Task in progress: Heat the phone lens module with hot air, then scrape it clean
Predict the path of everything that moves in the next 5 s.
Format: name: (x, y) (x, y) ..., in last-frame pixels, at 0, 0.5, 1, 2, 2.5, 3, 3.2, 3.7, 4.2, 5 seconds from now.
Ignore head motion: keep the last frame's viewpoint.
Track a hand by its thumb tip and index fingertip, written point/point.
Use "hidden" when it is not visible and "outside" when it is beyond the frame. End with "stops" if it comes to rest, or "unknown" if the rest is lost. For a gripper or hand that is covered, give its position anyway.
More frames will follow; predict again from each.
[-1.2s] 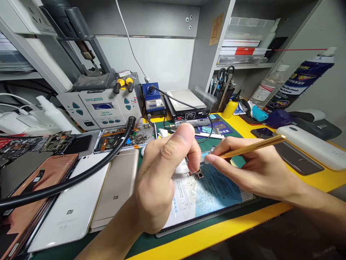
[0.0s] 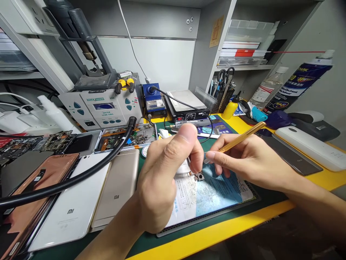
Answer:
gold-handled scalpel: (236, 142) (235, 142) (234, 143) (238, 158) (238, 161) (244, 166) (245, 165) (243, 158) (239, 151) (243, 146)
left hand: (184, 126)/(197, 178) (187, 124)/(198, 176) (191, 125)/(201, 178) (201, 123)/(203, 175) (199, 121)/(200, 175) (187, 125)/(200, 175) (185, 124)/(199, 175) (195, 123)/(201, 176) (195, 121)/(200, 175) (197, 120)/(200, 174)
right hand: (201, 162)/(213, 162) (199, 163)/(211, 163) (199, 163)/(211, 163) (203, 168)/(212, 173) (202, 171)/(213, 175) (203, 174)/(215, 178) (205, 175)/(214, 180) (206, 169)/(214, 178) (203, 171)/(217, 170) (206, 168)/(223, 167)

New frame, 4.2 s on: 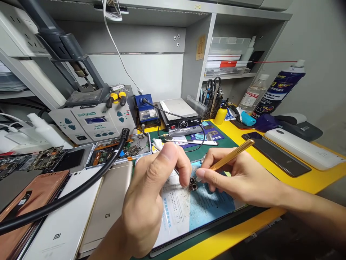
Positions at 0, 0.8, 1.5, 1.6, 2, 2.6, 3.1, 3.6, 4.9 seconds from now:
gold-handled scalpel: (226, 159) (229, 154) (235, 162) (236, 161) (232, 160) (227, 153) (225, 151) (221, 151) (219, 150)
metal tweezers: (176, 171) (177, 171) (177, 172) (177, 173) (176, 173) (176, 174) (176, 173) (177, 173) (160, 146)
right hand: (193, 181)/(207, 179) (196, 178)/(213, 176) (201, 170)/(214, 183) (201, 170)/(213, 183) (201, 168)/(211, 179) (196, 166)/(209, 173) (194, 165)/(208, 170) (192, 167)/(206, 168) (191, 168)/(204, 170)

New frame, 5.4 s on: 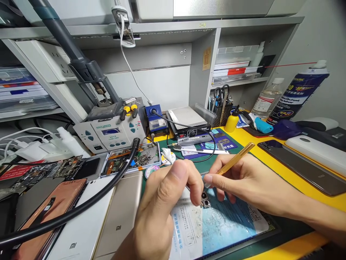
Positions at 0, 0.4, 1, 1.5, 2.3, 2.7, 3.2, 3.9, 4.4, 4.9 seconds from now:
gold-handled scalpel: (230, 163) (234, 170) (241, 176) (243, 178) (241, 176) (241, 174) (245, 170) (247, 169) (252, 176) (261, 190)
metal tweezers: (187, 188) (168, 163) (188, 188) (189, 190) (172, 165) (172, 165) (173, 165) (172, 165) (173, 166) (191, 193)
left hand: (182, 153)/(200, 210) (181, 156)/(198, 212) (182, 157)/(200, 212) (189, 157)/(199, 214) (188, 156)/(201, 212) (191, 154)/(201, 213) (194, 157)/(198, 213) (192, 156)/(199, 213) stops
right hand: (200, 182)/(213, 184) (202, 182)/(216, 189) (205, 190)/(219, 197) (207, 195)/(218, 200) (206, 194)/(218, 199) (206, 193)/(219, 196) (209, 190)/(223, 194) (210, 187)/(226, 192) (213, 183)/(229, 198) (215, 189)/(231, 204)

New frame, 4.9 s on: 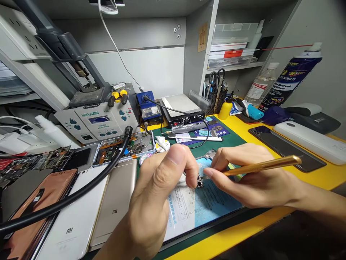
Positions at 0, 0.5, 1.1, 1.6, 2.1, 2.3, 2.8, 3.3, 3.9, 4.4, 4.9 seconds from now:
gold-handled scalpel: (250, 168) (249, 169) (246, 163) (242, 157) (241, 153) (239, 151) (231, 147) (226, 147) (223, 141) (238, 131) (263, 103)
metal tweezers: (184, 173) hidden hidden hidden hidden hidden (183, 175) (161, 146) (167, 164) (160, 160) (160, 146)
left hand: (183, 136)/(192, 191) (178, 139)/(191, 191) (178, 140)/(190, 193) (176, 142)/(189, 194) (177, 141)/(190, 192) (179, 140)/(192, 191) (178, 141)/(194, 194) (161, 142)/(178, 192) (144, 127)/(161, 167) (172, 135)/(176, 134) (178, 155)/(176, 140)
right hand: (207, 170)/(222, 183) (207, 170)/(218, 182) (204, 168)/(214, 177) (204, 165)/(214, 175) (203, 162)/(215, 173) (201, 164)/(215, 171) (194, 168)/(211, 166) (195, 164)/(209, 162) (195, 152)/(207, 154) (202, 141)/(210, 145) (229, 108)/(224, 104)

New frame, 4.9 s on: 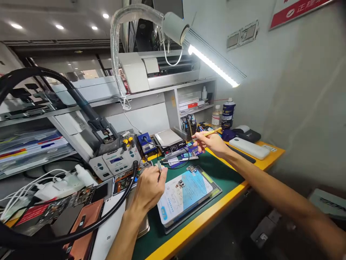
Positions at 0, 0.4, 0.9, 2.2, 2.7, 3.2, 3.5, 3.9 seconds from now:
gold-handled scalpel: (208, 134) (244, 157) hidden hidden hidden hidden (244, 156) (241, 157)
metal tweezers: (159, 167) (154, 169) (155, 170) (157, 171) (155, 170) (152, 166) (154, 167) (159, 168)
dark glossy smartphone: (242, 154) (230, 151) (229, 151) (235, 140) (235, 144) (231, 153) (230, 152) (227, 152)
left hand: (170, 170)/(167, 162) (167, 169)/(164, 163) (168, 170)/(165, 164) (170, 171)/(168, 167) (168, 169)/(167, 168) (166, 164)/(165, 165) (167, 164)/(166, 166) (171, 167)/(173, 173)
right hand: (193, 139)/(192, 136) (233, 156)/(234, 151) (235, 158)/(236, 153) (235, 138)/(232, 137) (232, 143)/(228, 142) (238, 159)/(238, 155) (237, 158)/(238, 154) (228, 157)/(234, 152)

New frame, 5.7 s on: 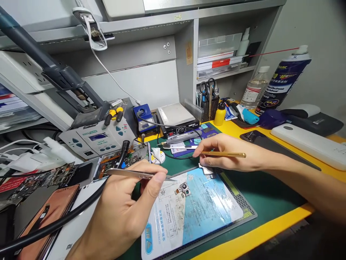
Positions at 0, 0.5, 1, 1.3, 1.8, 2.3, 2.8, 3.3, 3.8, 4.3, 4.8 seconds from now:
gold-handled scalpel: (221, 154) (231, 177) (219, 206) (237, 151) (220, 158) (221, 163) (221, 163) (220, 164) (220, 161) (219, 198) (222, 202)
metal tweezers: (138, 175) (147, 176) (147, 178) (147, 176) (151, 178) (154, 177) (155, 176) (155, 176) (154, 176) (156, 176) (158, 179)
left hand: (160, 175)/(167, 176) (165, 177)/(170, 186) (162, 180)/(168, 190) (161, 179)/(167, 189) (163, 183)/(171, 189) (167, 182)/(173, 193) (168, 183)/(174, 193) (168, 183)/(173, 195) (168, 183)/(171, 197) (168, 184)/(171, 199) (170, 185)/(177, 198)
right hand: (201, 167)/(195, 162) (199, 179)/(190, 173) (191, 198)/(183, 191) (197, 166)/(189, 165) (190, 172)/(199, 184) (188, 179)/(195, 189) (188, 179)/(195, 190) (189, 179)/(194, 189) (188, 174)/(189, 182) (192, 203)/(179, 185) (194, 197)/(185, 188)

